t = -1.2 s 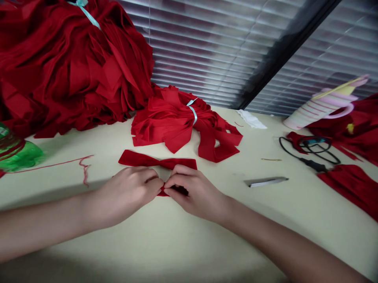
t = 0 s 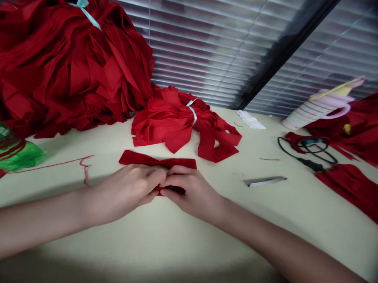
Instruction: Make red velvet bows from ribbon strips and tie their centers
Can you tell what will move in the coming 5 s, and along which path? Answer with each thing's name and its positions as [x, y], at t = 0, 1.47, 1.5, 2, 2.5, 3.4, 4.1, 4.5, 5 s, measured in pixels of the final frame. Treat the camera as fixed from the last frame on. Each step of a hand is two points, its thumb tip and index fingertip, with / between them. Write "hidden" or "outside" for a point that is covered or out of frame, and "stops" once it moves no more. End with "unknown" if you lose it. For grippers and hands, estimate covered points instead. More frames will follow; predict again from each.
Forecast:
left hand: [155, 188]/[156, 190] [156, 188]/[154, 197] [157, 188]/[156, 196] [157, 187]/[157, 193] [156, 186]/[157, 195] [156, 192]/[156, 198] [155, 184]/[158, 192] [159, 192]/[161, 195] [155, 193]/[159, 201]
right hand: [164, 189]/[159, 191] [165, 183]/[164, 189] [165, 183]/[165, 189] [165, 187]/[167, 175] [162, 194]/[160, 198] [166, 191]/[162, 197] [165, 189]/[166, 191] [171, 190]/[175, 194] [171, 197]/[178, 199]

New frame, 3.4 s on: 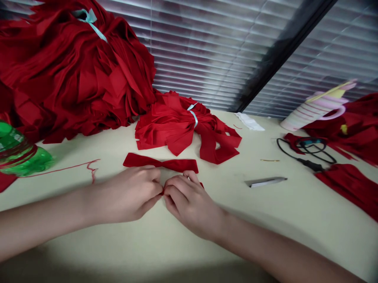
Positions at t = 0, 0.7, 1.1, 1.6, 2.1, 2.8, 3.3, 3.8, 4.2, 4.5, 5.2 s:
red velvet ribbon strip: [163, 193] [165, 190] [167, 192] [166, 196] [168, 196] [167, 199] [128, 269] [116, 253] [158, 219] [168, 204] [169, 190]
short red thread: [93, 171] [93, 171] [93, 171] [93, 171] [93, 171] [93, 171] [93, 171] [107, 176] [163, 194] [175, 213] [176, 201]
left hand: [161, 194]/[161, 200] [160, 186]/[163, 194] [165, 193]/[166, 196] [161, 195]/[165, 202] [166, 196]/[166, 202] [162, 197]/[162, 205] [123, 260]/[117, 282] [117, 241]/[106, 266] [147, 219]/[153, 224] [163, 203]/[166, 209] [165, 190]/[170, 194]
right hand: [170, 193]/[167, 199] [170, 191]/[171, 193] [176, 192]/[181, 195] [177, 198]/[184, 200] [179, 197]/[183, 198] [181, 202]/[180, 209] [129, 178]/[128, 181] [124, 174]/[124, 181] [177, 193]/[182, 204] [187, 215]/[193, 229] [180, 214]/[180, 213]

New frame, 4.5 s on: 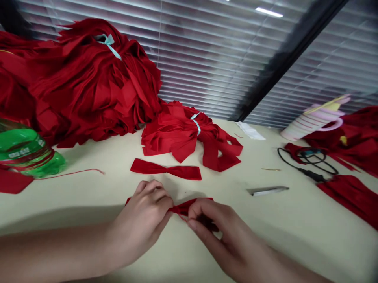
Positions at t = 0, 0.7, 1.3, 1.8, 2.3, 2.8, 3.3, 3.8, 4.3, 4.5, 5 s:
red velvet ribbon strip: [174, 209] [176, 195] [179, 199] [178, 199] [177, 198] [176, 194] [180, 201] [181, 207] [180, 201] [182, 204] [184, 209]
short red thread: [182, 217] [183, 205] [182, 205] [178, 221] [176, 213] [179, 210] [178, 215] [178, 221] [189, 219] [185, 220] [186, 222]
left hand: [169, 208]/[172, 215] [172, 195]/[177, 199] [176, 201]/[179, 205] [175, 201]/[176, 207] [180, 198]/[175, 202] [178, 194]/[173, 198] [182, 204]/[182, 206] [184, 209]/[187, 210] [184, 200]/[183, 207] [186, 205]/[183, 213] [189, 211]/[189, 215]
right hand: [193, 220]/[199, 234] [186, 218]/[186, 218] [182, 210]/[183, 223] [182, 208]/[185, 222] [182, 211]/[185, 218] [184, 214]/[184, 210] [182, 207]/[181, 215] [181, 215]/[182, 227] [192, 233]/[190, 239] [189, 216]/[186, 221] [187, 213]/[186, 222]

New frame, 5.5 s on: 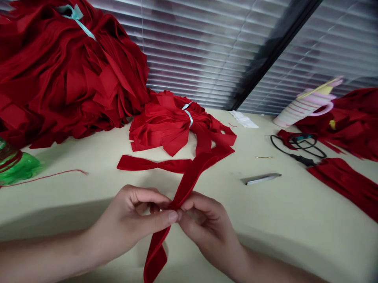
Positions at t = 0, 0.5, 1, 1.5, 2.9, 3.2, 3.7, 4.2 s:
red velvet ribbon strip: [175, 207] [171, 211] [175, 209] [177, 209] [167, 200] [173, 237] [171, 232] [168, 213]
left hand: [179, 215]/[180, 216] [171, 203]/[171, 220] [175, 202]/[176, 205] [179, 212]/[184, 211] [169, 198]/[165, 197] [171, 241]/[170, 238] [162, 241]/[159, 256] [163, 214]/[162, 225]
right hand: [176, 213]/[175, 220] [174, 215]/[176, 222] [177, 210]/[183, 225] [180, 208]/[183, 221] [177, 220]/[181, 232] [178, 229]/[181, 231] [179, 226]/[174, 235] [179, 240]/[168, 239]

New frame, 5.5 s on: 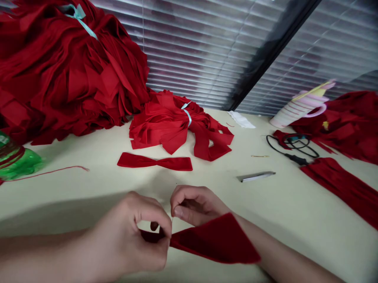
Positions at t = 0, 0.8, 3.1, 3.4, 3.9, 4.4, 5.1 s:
red velvet ribbon strip: [170, 240] [168, 204] [167, 200] [168, 203] [171, 240] [168, 210] [167, 195]
short red thread: [172, 221] hidden hidden [173, 213] [171, 234] [169, 221] [168, 205]
left hand: [159, 241]/[165, 254] [162, 204]/[165, 211] [164, 199]/[168, 199] [165, 202]/[167, 201] [157, 236]/[167, 253] [157, 214]/[161, 220] [164, 195]/[165, 196]
right hand: [174, 212]/[175, 217] [183, 233]/[167, 221] [181, 215]/[176, 225] [180, 217]/[180, 225] [176, 228]/[175, 238] [184, 226]/[171, 228] [177, 218]/[174, 226]

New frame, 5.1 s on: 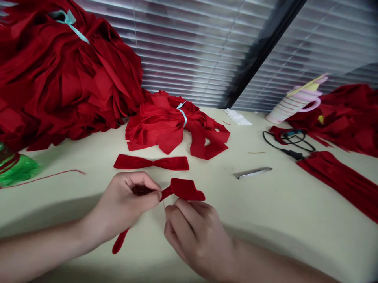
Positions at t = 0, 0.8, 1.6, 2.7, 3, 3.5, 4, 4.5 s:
red velvet ribbon strip: [162, 194] [167, 227] [157, 183] [167, 197] [168, 196] [166, 202] [164, 203] [166, 206]
short red thread: [164, 204] hidden [159, 190] hidden hidden hidden hidden hidden
left hand: [160, 194]/[161, 196] [160, 229]/[160, 245] [152, 185]/[158, 189] [161, 198]/[170, 198] [162, 196]/[170, 198] [162, 201]/[166, 207] [163, 198]/[165, 210] [166, 206]/[160, 220]
right hand: [173, 217]/[170, 225] [174, 220]/[171, 230] [173, 215]/[170, 225] [173, 209]/[177, 210] [173, 208]/[178, 208] [171, 213]/[170, 211] [169, 206]/[173, 211] [168, 209]/[171, 213]

